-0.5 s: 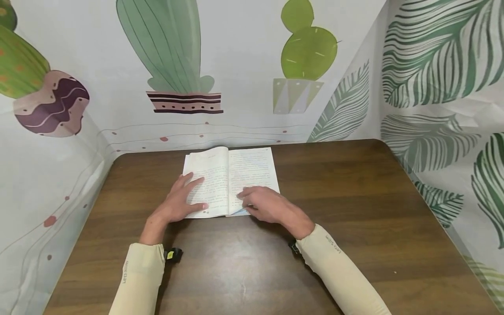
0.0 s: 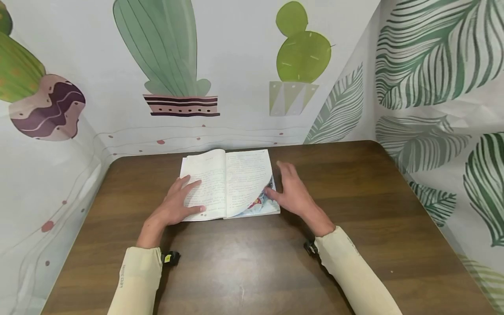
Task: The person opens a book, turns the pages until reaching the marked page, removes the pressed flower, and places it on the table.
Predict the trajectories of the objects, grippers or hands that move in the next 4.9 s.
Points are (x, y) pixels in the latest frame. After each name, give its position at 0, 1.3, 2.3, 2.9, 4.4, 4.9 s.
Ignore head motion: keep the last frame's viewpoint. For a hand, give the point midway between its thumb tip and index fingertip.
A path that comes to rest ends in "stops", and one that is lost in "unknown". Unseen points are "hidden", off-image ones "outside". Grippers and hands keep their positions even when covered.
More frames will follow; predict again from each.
left hand: (203, 195) (190, 180) (197, 190) (197, 190) (202, 190) unknown
right hand: (271, 179) (216, 198) (237, 212) (269, 186) (227, 203) (236, 212)

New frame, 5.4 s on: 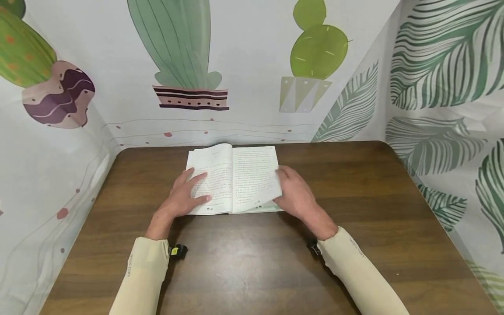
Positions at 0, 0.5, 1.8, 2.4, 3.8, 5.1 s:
right hand: (273, 184) (241, 182) (237, 206) (260, 205) (225, 194) (266, 197)

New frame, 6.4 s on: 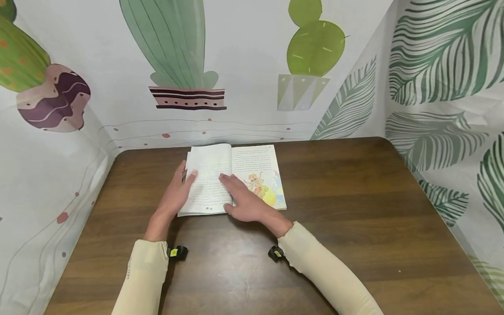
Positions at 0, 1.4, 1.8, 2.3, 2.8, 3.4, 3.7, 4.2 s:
right hand: (224, 191) (271, 196) (273, 175) (240, 178) (226, 188) (237, 205) (251, 208) (239, 209)

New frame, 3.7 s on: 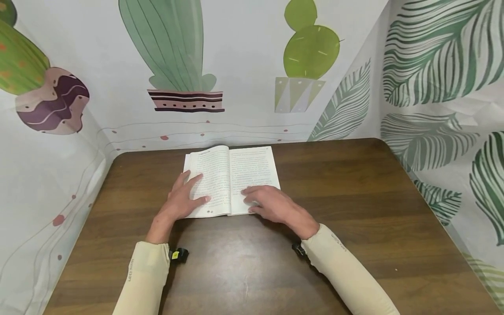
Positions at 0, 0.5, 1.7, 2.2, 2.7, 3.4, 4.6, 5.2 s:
right hand: (249, 209) (237, 210) (274, 177) (244, 184) (224, 187) (232, 203) (281, 191) (246, 182)

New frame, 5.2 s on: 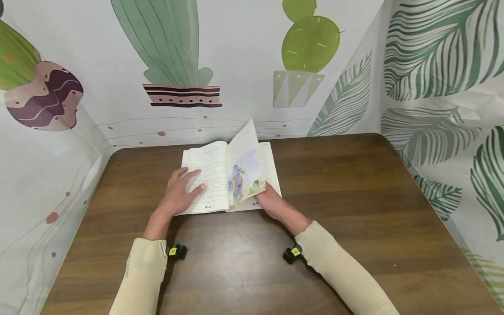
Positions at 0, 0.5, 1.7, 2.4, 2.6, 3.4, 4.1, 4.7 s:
right hand: (245, 179) (219, 180) (241, 205) (278, 188) (276, 179) (226, 180) (223, 184) (234, 200)

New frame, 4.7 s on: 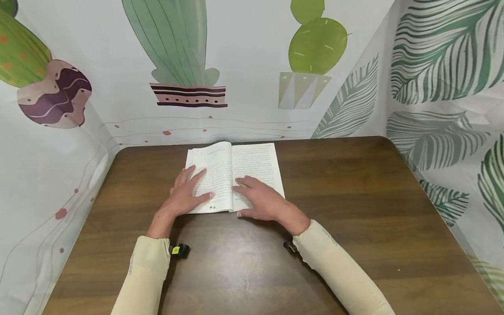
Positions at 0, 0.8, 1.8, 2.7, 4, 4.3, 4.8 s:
right hand: (237, 201) (237, 204) (246, 206) (271, 191) (233, 167) (229, 170) (231, 175)

